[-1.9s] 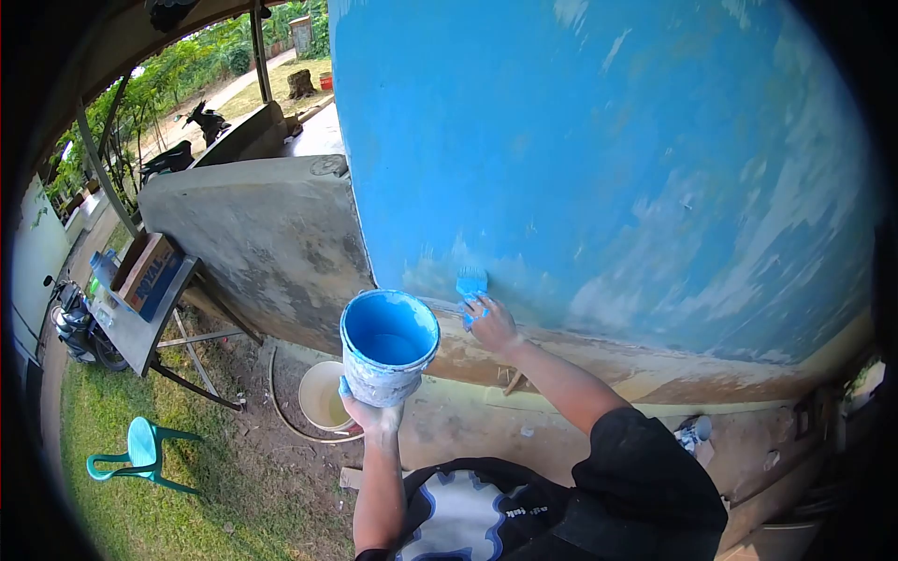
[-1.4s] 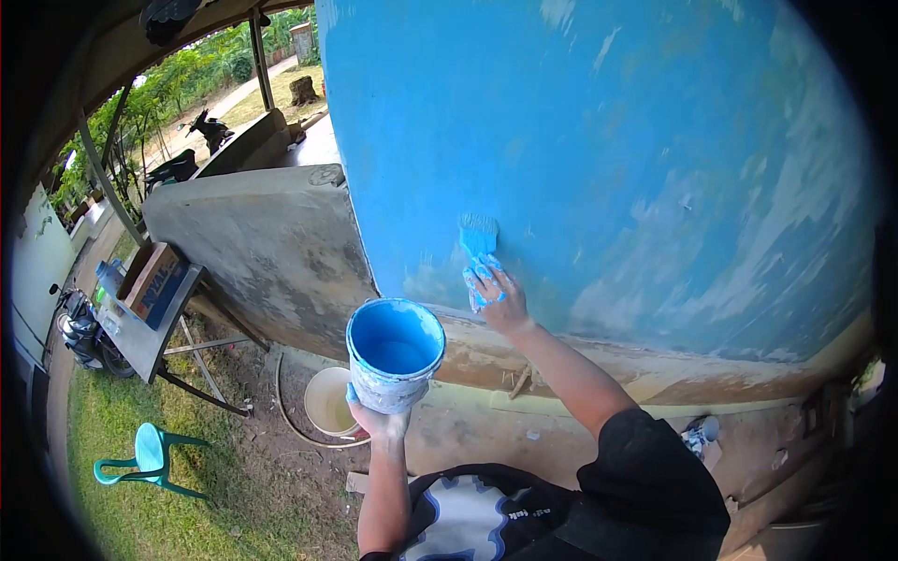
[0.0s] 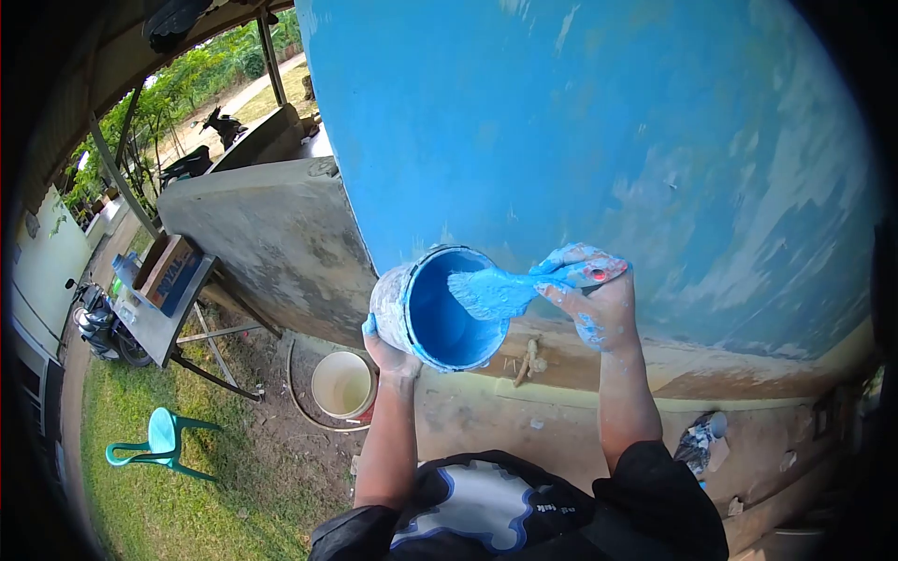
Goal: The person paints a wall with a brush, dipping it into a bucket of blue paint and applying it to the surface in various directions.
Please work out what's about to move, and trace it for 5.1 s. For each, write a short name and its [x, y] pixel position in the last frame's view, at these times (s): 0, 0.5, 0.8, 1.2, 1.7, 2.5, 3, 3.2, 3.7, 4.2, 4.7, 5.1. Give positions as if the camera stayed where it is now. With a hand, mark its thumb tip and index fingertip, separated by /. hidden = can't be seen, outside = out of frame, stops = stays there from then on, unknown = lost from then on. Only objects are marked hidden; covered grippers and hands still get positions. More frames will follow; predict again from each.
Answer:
small white bucket of blue paint: [439, 309] [464, 305] [465, 311] [460, 308] [437, 309] [425, 324] [418, 328] [420, 330] [418, 330] [426, 339] [428, 355] [424, 371]
paintbrush coated in blue paint: [530, 286] [525, 303] [536, 291] [526, 257] [537, 203] [510, 256] [507, 264] [532, 219] [532, 233] [501, 244] [470, 290] [461, 273]
left hand: [369, 313]/[400, 284] [389, 313]/[417, 282] [401, 328]/[428, 298] [408, 330]/[435, 304] [389, 333]/[414, 308] [377, 350]/[401, 322] [371, 357]/[395, 328] [370, 358]/[398, 328] [370, 357]/[394, 329] [379, 370]/[401, 338] [377, 383]/[392, 356] [380, 396]/[391, 372]
right hand: [541, 289]/[544, 274] [518, 314]/[526, 304] [535, 306]/[540, 295] [526, 269]/[527, 258] [537, 219]/[537, 210] [508, 265]/[507, 255] [504, 274]/[503, 266] [526, 239]/[523, 226] [524, 247]/[524, 236] [498, 255]/[496, 244] [469, 302]/[463, 292] [459, 283]/[453, 273]

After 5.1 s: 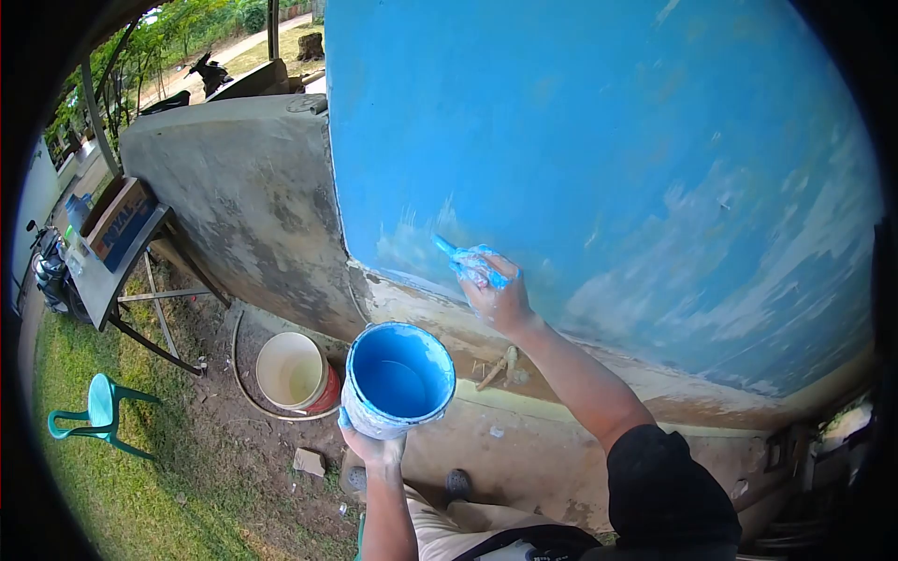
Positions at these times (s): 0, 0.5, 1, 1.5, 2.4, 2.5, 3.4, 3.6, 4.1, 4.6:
small white bucket of blue paint: [397, 379] [387, 375] [448, 366] [483, 390] [513, 333] [496, 324] [440, 312] [437, 306] [414, 308] [429, 319]
paintbrush coated in blue paint: [467, 262] [489, 224] [555, 347] [601, 384] [647, 324] [650, 306] [629, 254] [582, 285] [570, 296] [553, 313]
left hand: [339, 407]/[355, 376] [330, 403]/[348, 371] [349, 392]/[389, 335] [370, 425]/[417, 349] [455, 315]/[494, 308] [444, 305]/[480, 299] [407, 290]/[435, 291] [418, 308]/[428, 284] [407, 335]/[409, 290] [412, 314]/[422, 300]
right hand: [463, 276]/[458, 261] [493, 236]/[492, 223] [544, 366]/[559, 346] [585, 414]/[596, 392] [660, 339]/[660, 343] [659, 324]/[659, 327] [624, 260]/[628, 264] [578, 291]/[582, 293] [568, 309]/[576, 311] [554, 323]/[560, 324]

